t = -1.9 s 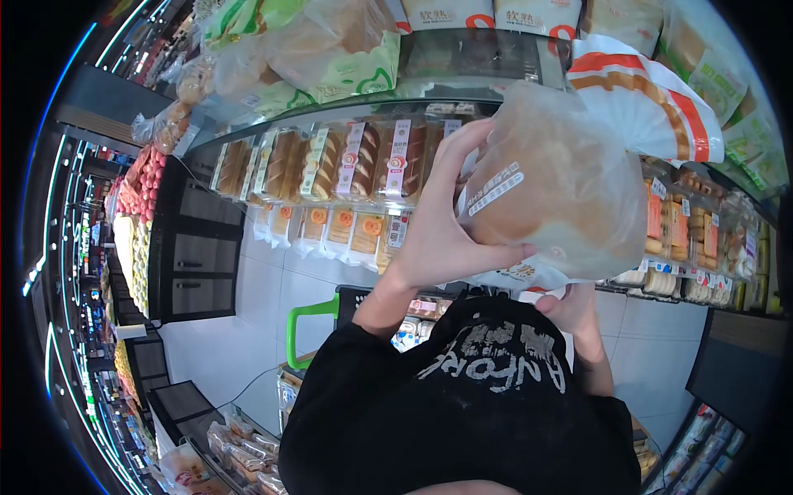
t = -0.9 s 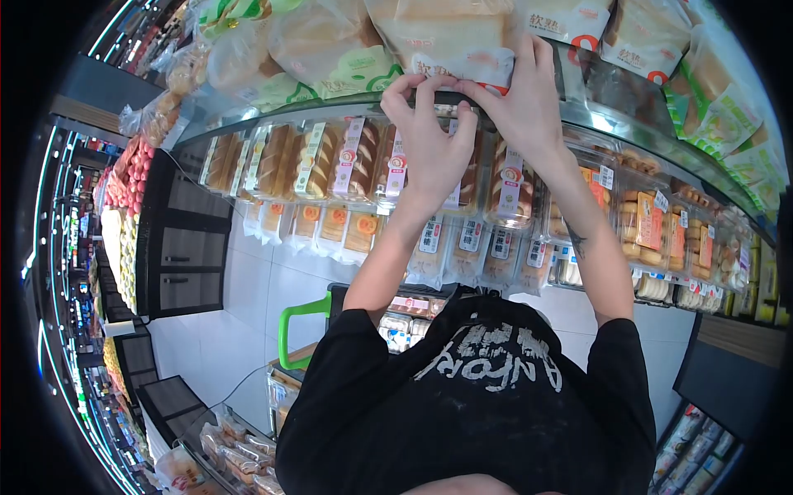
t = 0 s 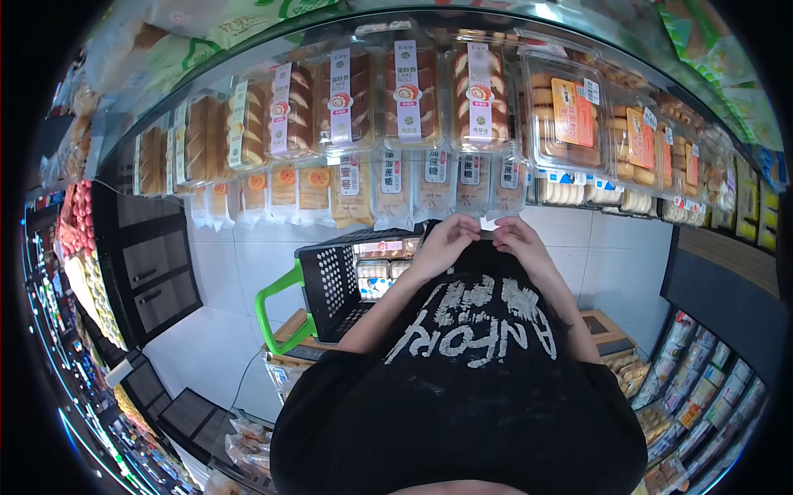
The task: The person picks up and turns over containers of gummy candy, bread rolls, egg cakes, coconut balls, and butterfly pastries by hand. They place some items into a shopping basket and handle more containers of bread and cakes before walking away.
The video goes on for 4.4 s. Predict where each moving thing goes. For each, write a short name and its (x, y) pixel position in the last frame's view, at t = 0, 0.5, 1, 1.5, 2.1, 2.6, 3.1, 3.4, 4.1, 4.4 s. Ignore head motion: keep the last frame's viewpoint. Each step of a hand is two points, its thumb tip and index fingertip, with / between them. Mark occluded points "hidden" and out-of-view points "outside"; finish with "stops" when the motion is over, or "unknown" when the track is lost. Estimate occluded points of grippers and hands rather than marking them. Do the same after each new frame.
clear pastry box with orange label: (566, 118) (566, 118) (553, 142) (629, 227) (635, 205) (560, 139) (564, 119) stops
clear pastry box with orange label: (634, 142) (634, 142) (634, 142) (634, 142) (634, 142) (634, 142) (634, 142) (634, 142) (643, 187) (664, 212)
left hand: (470, 236)/(475, 225) (531, 171)/(530, 157) (534, 200)/(524, 206) (598, 293)/(609, 287) (603, 265)/(614, 249) (541, 208)/(538, 185) (538, 166)/(540, 150) (542, 168)/(540, 155) (623, 235)/(620, 217) (644, 255)/(651, 239)
right hand: (502, 231)/(499, 221) (606, 199)/(590, 178) (602, 206)/(589, 203) (606, 284)/(608, 261) (615, 271)/(622, 234) (600, 213)/(603, 176) (614, 219)/(607, 199) (660, 203)/(653, 192) (649, 243)/(646, 223) (642, 248)/(639, 226)

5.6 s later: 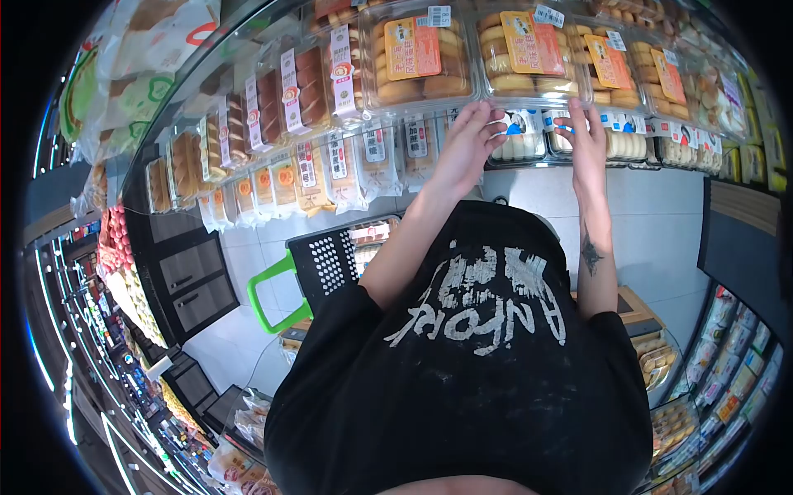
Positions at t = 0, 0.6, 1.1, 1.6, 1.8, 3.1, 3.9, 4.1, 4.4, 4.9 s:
clear pastry box with orange label: (530, 52) (528, 68) stops
black tray of white cakes with blue label: (518, 136) (518, 136) (490, 128) (523, 175) (575, 225) (569, 344) (526, 195) (518, 162) (514, 138) (518, 137)
left hand: (483, 108)/(495, 107) (492, 154)/(478, 151) (499, 155)/(480, 144) (500, 212)/(502, 179) (519, 235)/(532, 170) (499, 252)/(507, 182) (498, 221)/(498, 191) (499, 185)/(488, 163) (489, 145)/(470, 133) (494, 134)/(482, 120)
right hand: (576, 103)/(570, 101) (541, 159)/(536, 167) (538, 153)/(537, 158) (541, 221)/(547, 194) (546, 253)/(554, 222) (544, 267)/(559, 227) (533, 226)/(553, 192) (532, 181)/(535, 178) (538, 154)/(536, 158) (564, 143)/(555, 148)

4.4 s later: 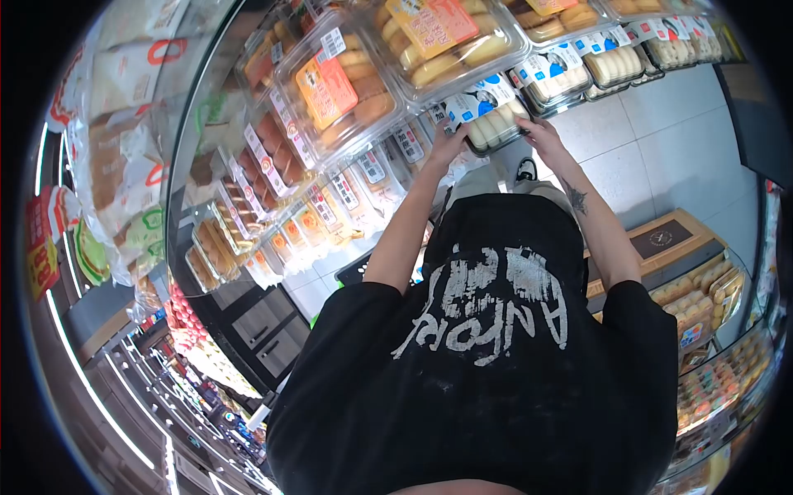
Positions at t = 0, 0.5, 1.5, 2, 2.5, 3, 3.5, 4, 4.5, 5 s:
black shopping basket with green handle: (353, 272) (353, 272) (353, 272) (353, 272) (429, 300) (444, 283) (463, 262) (465, 243) stops
left hand: (468, 127)/(449, 121) (471, 112)/(456, 102) (464, 234)/(468, 234) (472, 283)/(472, 278) (475, 277)/(475, 275) (497, 277)/(489, 272) (522, 260)/(512, 256) (554, 285)/(554, 284) (557, 273)/(558, 272) (589, 206)/(586, 207)
right hand: (521, 117)/(525, 118) (546, 90)/(543, 99) (573, 194)/(574, 196) (482, 233)/(477, 228) (461, 262)/(446, 258) (477, 247)/(457, 254) (505, 232)/(484, 237) (578, 180)/(575, 172) (652, 180)/(650, 177) (682, 111)/(676, 109)

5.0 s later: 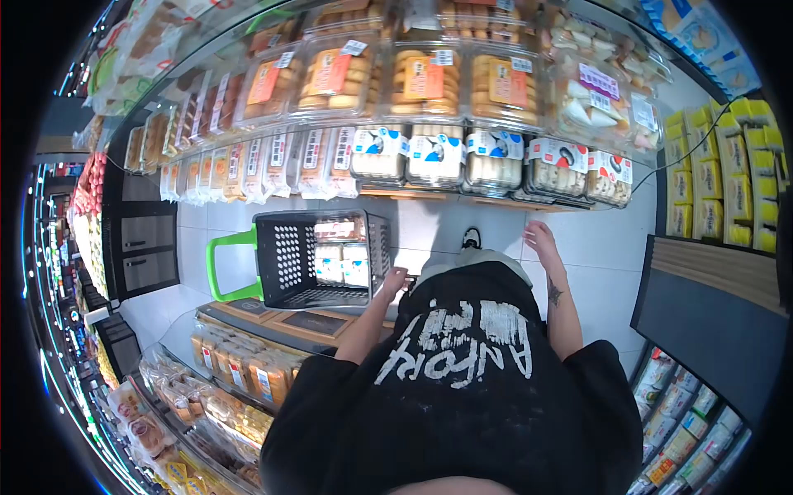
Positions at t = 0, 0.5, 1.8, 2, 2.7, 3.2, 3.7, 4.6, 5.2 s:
clear box of pastel cone cakes with purple label: (589, 97) (589, 97) (556, 157) (583, 132) (591, 101) stops
black tray of speckled cakes with red label: (556, 168) (556, 168) (556, 168) (556, 168) (556, 168) (556, 168) (558, 173) (528, 236) (535, 241)
left hand: (407, 268)/(408, 269) (540, 146)/(548, 145) (519, 116)/(525, 73) (551, 131)/(551, 99) (588, 101)/(568, 90) (569, 173)/(557, 175) (550, 182)/(531, 180) (501, 267)/(481, 233) (505, 268)/(485, 238)
right hand: (532, 226)/(530, 224) (627, 157)/(613, 144) (580, 145)/(602, 106) (599, 166)/(601, 140) (635, 129)/(631, 119) (622, 171)/(627, 165) (588, 193)/(574, 200) (563, 266)/(552, 247) (567, 265)/(552, 255)

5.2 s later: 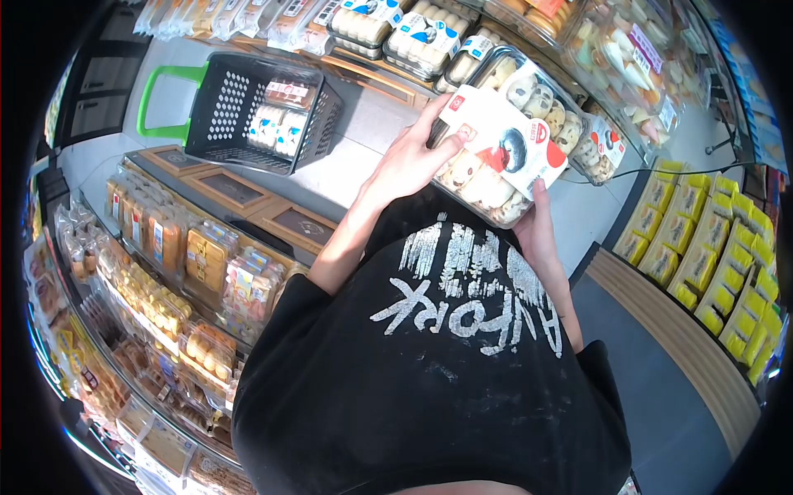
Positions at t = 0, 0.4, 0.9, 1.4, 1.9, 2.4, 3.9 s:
black tray of speckled cakes with red label: (506, 136) (517, 134) (526, 179) (524, 171) (539, 113) (556, 108) (553, 107)
left hand: (460, 137)/(448, 100) (475, 149)/(456, 96) (472, 155)/(471, 93) (480, 144)/(490, 86) (529, 117)/(515, 94) (549, 94)/(532, 80) (547, 96)/(527, 82)
right hand: (537, 178)/(518, 168) (536, 184)/(523, 173) (552, 176)/(583, 147) (556, 157)/(600, 138) (548, 149)/(541, 148) (582, 151)/(569, 150) (568, 162)/(562, 159)

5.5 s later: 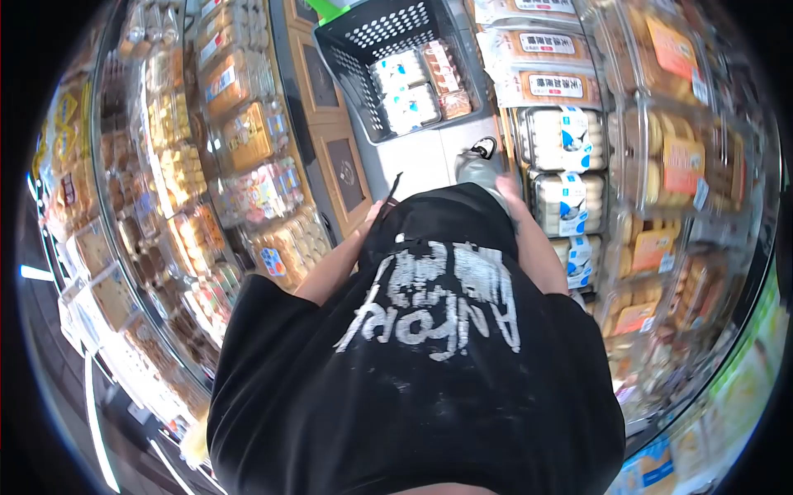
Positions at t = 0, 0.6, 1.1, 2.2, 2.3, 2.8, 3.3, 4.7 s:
clear box of coconut balls: hidden hidden (157, 79) (157, 79) (157, 79) (157, 79) (157, 79) (170, 64)
left hand: (389, 205)/(396, 207) (364, 204)/(367, 205) (325, 144)/(331, 146) (313, 152)/(316, 150) (313, 150)/(316, 150) (325, 136)/(331, 136) (302, 97)/(307, 100) (156, 76)/(166, 69)
right hand: (497, 176)/(497, 176) (468, 141)/(472, 143) (420, 125)/(428, 131) (382, 86)/(397, 90) (381, 79)/(397, 83) (385, 39)/(391, 51) (378, 12)/(389, 20) (161, 36)/(168, 38)

